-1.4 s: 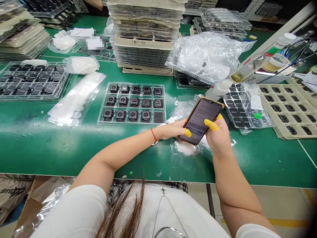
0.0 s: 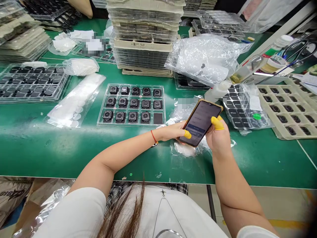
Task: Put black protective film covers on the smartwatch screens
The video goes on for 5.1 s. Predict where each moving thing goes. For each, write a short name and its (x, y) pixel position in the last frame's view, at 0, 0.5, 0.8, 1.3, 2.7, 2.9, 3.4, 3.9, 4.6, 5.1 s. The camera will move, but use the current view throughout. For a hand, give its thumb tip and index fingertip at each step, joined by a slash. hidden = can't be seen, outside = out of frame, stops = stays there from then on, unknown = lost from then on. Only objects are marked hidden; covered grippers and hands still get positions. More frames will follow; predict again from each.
smartphone in yellow case: (201, 123) (200, 124) (200, 123) (200, 123) (201, 122) (201, 120) (197, 115) (197, 115) (201, 117) (207, 113)
left hand: (191, 138)/(201, 128) (191, 140)/(199, 131) (191, 139)/(201, 129) (192, 139)/(202, 130) (191, 138)/(202, 127) (192, 136)/(201, 126) (193, 120)/(197, 116) (191, 114)/(198, 119) (194, 115)/(200, 118) (192, 121)/(190, 116)
right hand: (209, 116)/(204, 113) (212, 114)/(206, 114) (200, 121)/(205, 113) (206, 117)/(205, 114) (209, 117)/(206, 113) (202, 123)/(205, 109) (195, 129)/(197, 109) (196, 127)/(197, 110) (212, 113)/(200, 110) (215, 113)/(211, 107)

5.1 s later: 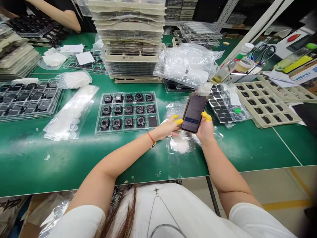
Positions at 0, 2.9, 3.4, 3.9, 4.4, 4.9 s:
right hand: (201, 112)/(197, 107) (200, 112)/(191, 110) stops

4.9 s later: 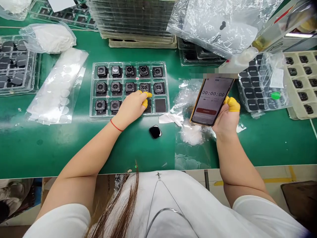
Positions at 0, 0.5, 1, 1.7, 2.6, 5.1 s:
smartphone in yellow case: (212, 100) (213, 99) (213, 99) (212, 99) (213, 99) (254, 142)
left hand: (143, 101)/(149, 97) (143, 101)/(147, 92) (146, 104)/(144, 100) (142, 109)/(143, 103) (142, 101)/(143, 100) unknown
right hand: (228, 96)/(215, 94) (229, 95)/(217, 93) (228, 95)/(216, 94) (228, 95)/(216, 93) (226, 94)/(212, 90) (288, 134)/(264, 139)

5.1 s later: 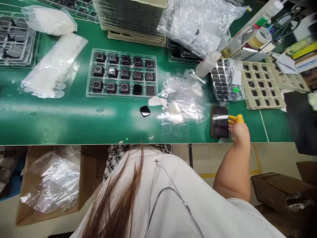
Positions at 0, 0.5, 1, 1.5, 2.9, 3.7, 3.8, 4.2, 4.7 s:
small white wiping cloth: (158, 102) (158, 102) (155, 100) (152, 108) (152, 105) (155, 104) stops
sheet of black film covers: hidden hidden hidden hidden hidden hidden hidden (223, 83) (191, 99)
bunch of black film cover sheets: hidden hidden hidden hidden hidden hidden hidden (223, 83) (191, 99)

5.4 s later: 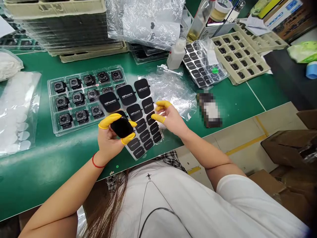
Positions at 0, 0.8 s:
black smartwatch body: (122, 128) (58, 116)
sheet of black film covers: (145, 129) (159, 109)
bunch of black film cover sheets: (130, 109) (96, 110)
left hand: (136, 135)/(119, 118) (76, 115)/(51, 111)
right hand: (151, 115)/(154, 105) (176, 100)/(174, 91)

